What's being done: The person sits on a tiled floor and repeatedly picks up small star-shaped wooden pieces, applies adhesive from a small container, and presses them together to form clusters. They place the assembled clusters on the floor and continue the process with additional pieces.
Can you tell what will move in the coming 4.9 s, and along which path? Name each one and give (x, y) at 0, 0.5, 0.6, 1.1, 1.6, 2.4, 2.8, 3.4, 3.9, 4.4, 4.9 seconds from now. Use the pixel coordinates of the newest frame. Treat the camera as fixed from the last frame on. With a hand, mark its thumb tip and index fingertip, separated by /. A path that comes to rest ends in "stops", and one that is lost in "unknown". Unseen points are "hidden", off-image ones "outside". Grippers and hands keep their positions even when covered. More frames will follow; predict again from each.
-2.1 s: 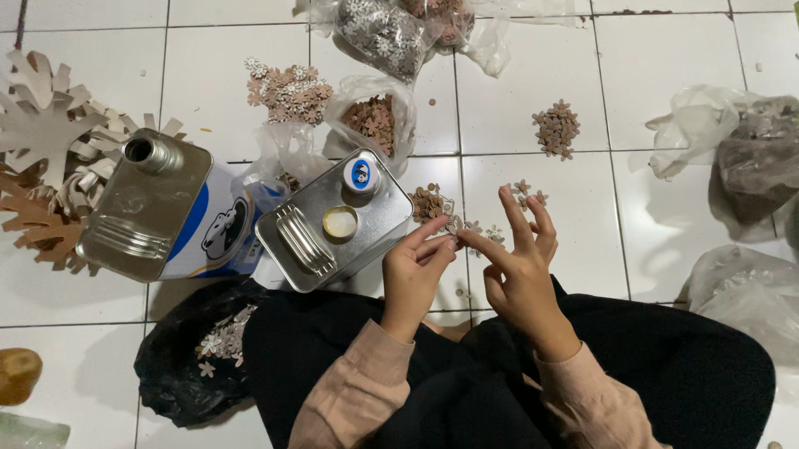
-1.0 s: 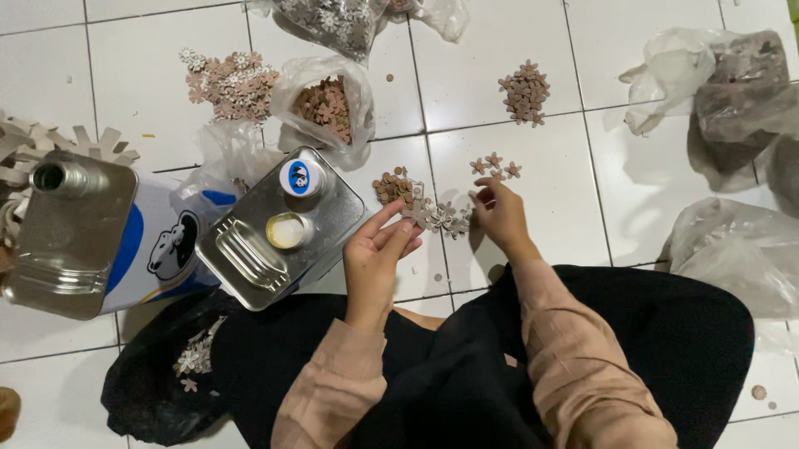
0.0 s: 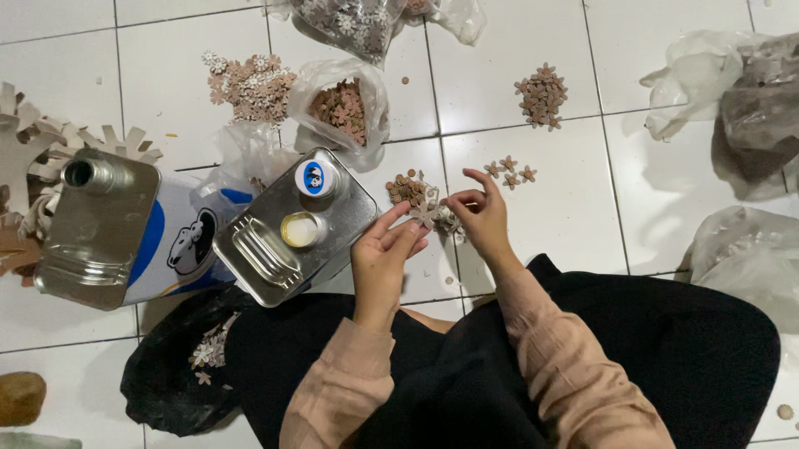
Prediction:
small yellow-rimmed glue cap: (300, 229) (300, 229) (300, 229) (300, 229) (300, 229) (300, 229) (300, 229) (300, 229) (300, 229) (312, 227) (319, 249)
small star-shaped flower piece: (424, 215) (429, 215) (430, 214) (431, 214) (428, 214) (443, 216) (482, 152) stops
small star-shaped flower piece: hidden hidden hidden hidden hidden hidden hidden (473, 208) (424, 217) hidden hidden
left hand: (414, 227)/(409, 203) (426, 225)/(419, 197) (430, 226)/(421, 198) (427, 226)/(421, 199) (431, 230)/(417, 199) (436, 229)/(405, 193) (427, 226)/(423, 220) (433, 230)/(431, 226) (445, 209)/(455, 199) (468, 205)/(472, 193) (461, 214)/(453, 197)
right hand: (449, 200)/(463, 170) (446, 221)/(467, 177) (448, 220)/(468, 177) (473, 209)/(489, 174) (481, 208)/(488, 173) (460, 206)/(467, 175) (503, 203)/(511, 182) (476, 204)/(484, 173) (430, 218)/(416, 186) (361, 225)/(336, 218) (382, 224)/(347, 215)

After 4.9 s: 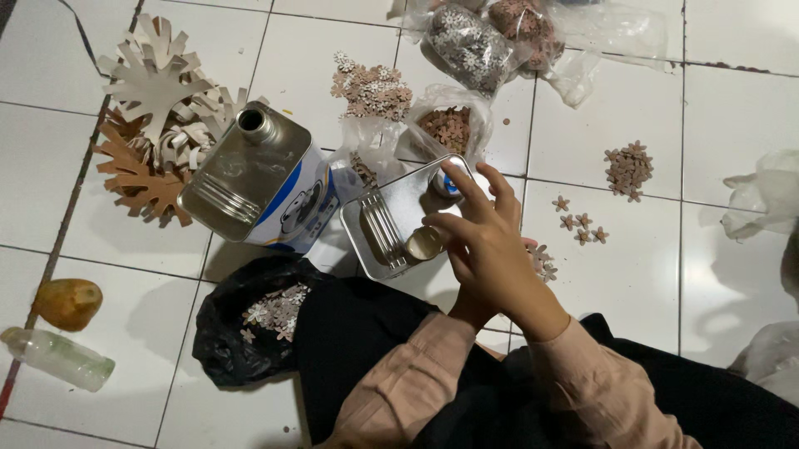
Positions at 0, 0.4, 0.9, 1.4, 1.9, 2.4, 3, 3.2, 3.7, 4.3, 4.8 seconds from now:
small star-shaped flower piece: hidden hidden (521, 249) (505, 245) (506, 247) (504, 248) (496, 245) stops
left hand: (518, 256)/(514, 237) (508, 248)/(506, 229) (509, 254)/(510, 235) (497, 254)/(498, 229) (501, 258)/(498, 232) (501, 260)/(498, 234) (484, 252)/(484, 230) stops
right hand: (456, 242)/(429, 224) (477, 259)/(455, 239) (588, 285)/(566, 247) (546, 299)/(516, 255) (547, 298)/(514, 254) (538, 301)/(516, 257) (501, 240)/(501, 225) (481, 239)/(491, 215) (478, 243)/(487, 210) (474, 236)/(485, 204) (493, 242)/(501, 210)

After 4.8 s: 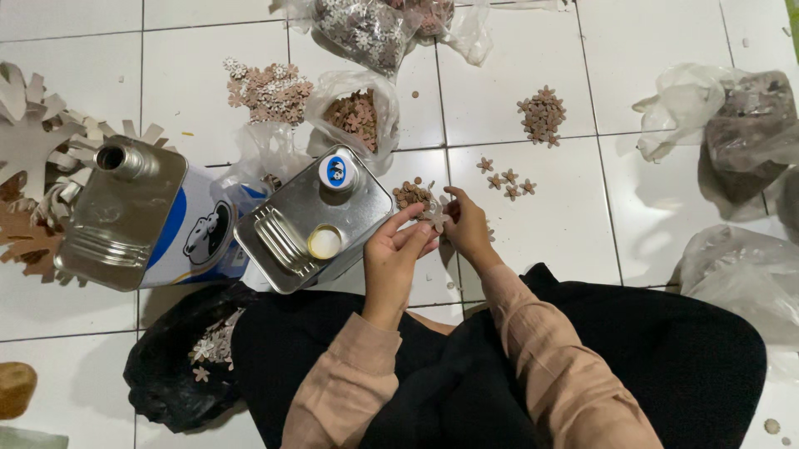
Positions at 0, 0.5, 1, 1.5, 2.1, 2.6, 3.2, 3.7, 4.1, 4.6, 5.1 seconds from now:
small star-shaped flower piece: (436, 217) (436, 216) (435, 217) (436, 219) (435, 217) (433, 224) (441, 232) stops
left hand: (426, 228)/(424, 205) (424, 228)/(422, 205) (428, 228)/(424, 204) (428, 226)/(426, 203) (428, 226)/(426, 204) (437, 232)/(423, 207) (441, 235)/(420, 203) (431, 230)/(413, 197) (437, 238)/(410, 197) (437, 242)/(409, 197) (436, 238)/(401, 190)
right hand: (442, 215)/(442, 183) (439, 218)/(448, 187) (464, 218)/(484, 188) (452, 233)/(457, 203) (475, 237)/(467, 206) (511, 223)/(509, 190) (462, 229)/(456, 204) (463, 227)/(453, 202) (448, 228)/(445, 206) (463, 225)/(452, 204) (460, 230)/(448, 209)

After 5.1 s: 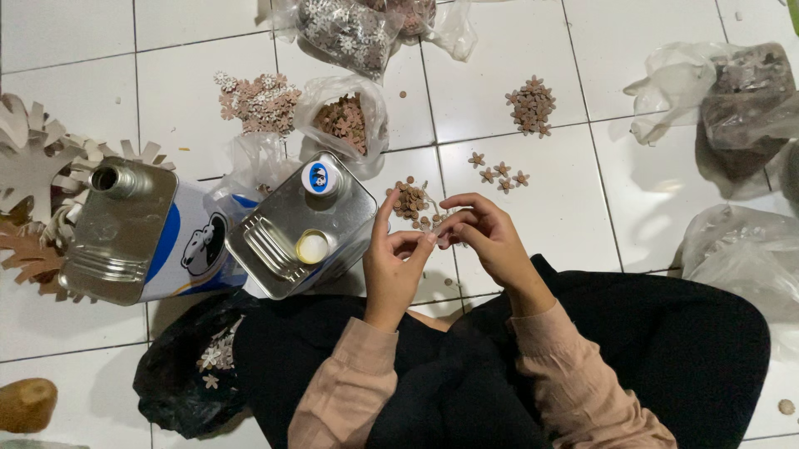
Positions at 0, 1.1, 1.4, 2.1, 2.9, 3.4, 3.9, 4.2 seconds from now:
small star-shaped flower piece: (436, 233) (434, 238) (432, 238) (443, 231) (462, 188) (488, 174) stops
left hand: (432, 236)/(394, 190) (433, 239)/(390, 190) (421, 233)/(390, 190) (426, 237)/(398, 193) (432, 233)/(404, 200) (414, 228)/(422, 231) (410, 226)/(422, 225) (417, 229)/(425, 224)
right hand: (456, 226)/(443, 206) (453, 227)/(441, 207) (455, 222)/(445, 203) (453, 216)/(446, 192) (474, 186)/(481, 167) (486, 208)/(488, 187) (456, 215)/(453, 187) (467, 214)/(471, 178)

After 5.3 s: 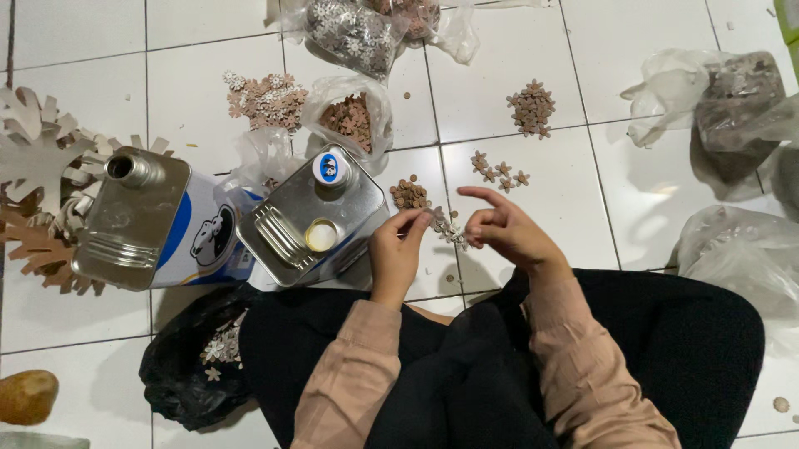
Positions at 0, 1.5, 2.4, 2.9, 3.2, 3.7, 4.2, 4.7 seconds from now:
small yellow-rimmed glue cap: (321, 236) (339, 235) (323, 234) stops
small star-shaped flower piece: (436, 217) (475, 208) (457, 206) (442, 212) (443, 213) (441, 213) (441, 215) (444, 219)
left hand: (428, 217)/(424, 212) (424, 212)/(442, 193) (439, 207)/(446, 196) (432, 218)/(428, 201) stops
right hand: (474, 230)/(463, 192) (361, 250)/(359, 237) (431, 225)/(428, 200) (465, 243)/(451, 215) (458, 244)/(445, 217) (455, 245)/(444, 217) (455, 245)/(443, 218) (486, 253)/(474, 235)

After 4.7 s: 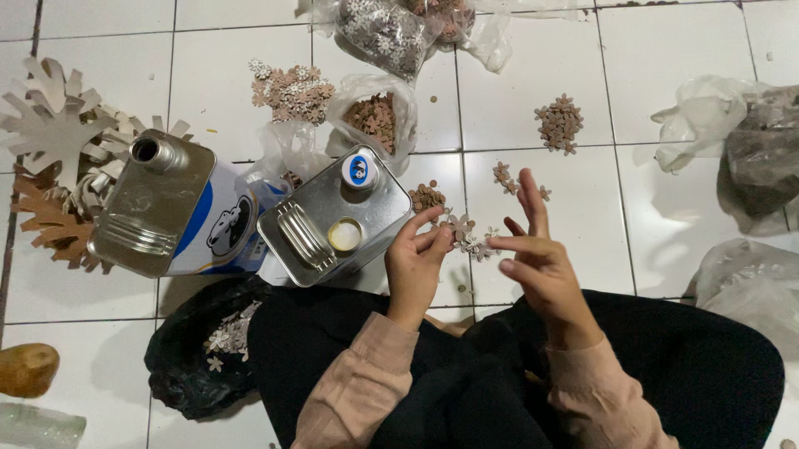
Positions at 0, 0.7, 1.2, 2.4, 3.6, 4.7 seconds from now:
small star-shaped flower piece: (459, 227) (446, 224) (447, 225) (449, 231) (449, 232) (487, 178)
left hand: (448, 231)/(443, 209) (436, 232)/(434, 212) (438, 232)/(433, 211) (446, 237)/(436, 212) (454, 242)/(431, 211) (411, 223)/(417, 255)
right hand: (502, 267)/(492, 247) (476, 222)/(476, 198) (484, 211)/(505, 176) (508, 216)/(530, 180) (467, 234)/(467, 205) (435, 214)/(437, 187)

